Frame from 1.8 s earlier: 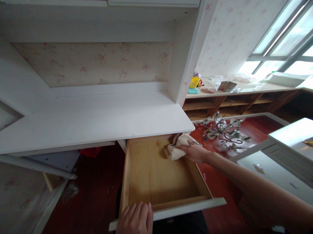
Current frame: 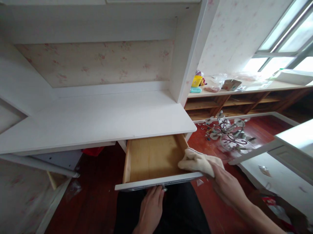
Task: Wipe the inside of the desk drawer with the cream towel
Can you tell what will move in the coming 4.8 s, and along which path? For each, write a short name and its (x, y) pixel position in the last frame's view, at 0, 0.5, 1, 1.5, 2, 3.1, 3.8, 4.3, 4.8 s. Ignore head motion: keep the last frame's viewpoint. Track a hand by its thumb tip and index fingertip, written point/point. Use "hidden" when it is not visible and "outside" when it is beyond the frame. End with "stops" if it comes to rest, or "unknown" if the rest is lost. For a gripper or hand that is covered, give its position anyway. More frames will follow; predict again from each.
cream towel with dark pattern: (200, 162) (220, 175) (184, 163) (170, 146) (169, 145) (135, 146) (144, 150) (176, 142) (141, 144)
white-fronted wooden desk drawer: (156, 161) (157, 152) (158, 142) (154, 141) stops
left hand: (161, 192)/(164, 186) (159, 167)/(161, 166) (154, 147)/(156, 146) (117, 125)/(117, 124) (114, 126)/(112, 124) stops
right hand: (211, 174)/(206, 163) (227, 171)/(224, 170) (187, 162)/(186, 157) (172, 143)/(170, 142) (168, 144)/(169, 141) (132, 145)/(134, 141) (143, 148)/(144, 144) (175, 142)/(177, 137) (141, 143)/(142, 139)

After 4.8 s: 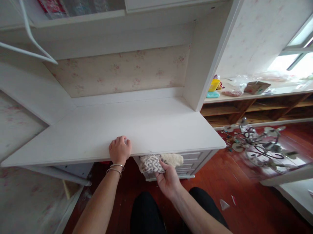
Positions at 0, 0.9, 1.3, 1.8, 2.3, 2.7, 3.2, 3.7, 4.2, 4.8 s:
cream towel with dark pattern: (159, 163) (187, 166) (204, 158) (150, 165) (182, 167) (198, 161) (155, 125) (147, 132) stops
right hand: (159, 161)/(159, 156) (186, 163)/(188, 159) (197, 157)/(199, 153) (148, 164)/(149, 159) (178, 166)/(180, 161) (197, 161)/(198, 156) (152, 127)/(150, 122) (161, 152)/(159, 151) (206, 130)/(209, 128) (208, 129)/(210, 128)

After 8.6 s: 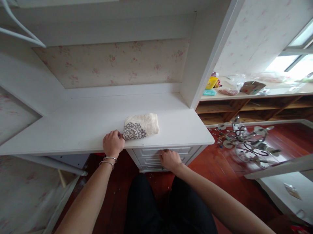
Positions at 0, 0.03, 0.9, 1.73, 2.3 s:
white-fronted wooden desk drawer: (165, 151) (165, 151) (166, 152) (171, 175) (172, 178)
right hand: (161, 155)/(162, 154) (161, 155)/(163, 155) (163, 154)/(165, 156) (173, 206)/(173, 213) (174, 212)/(173, 217)

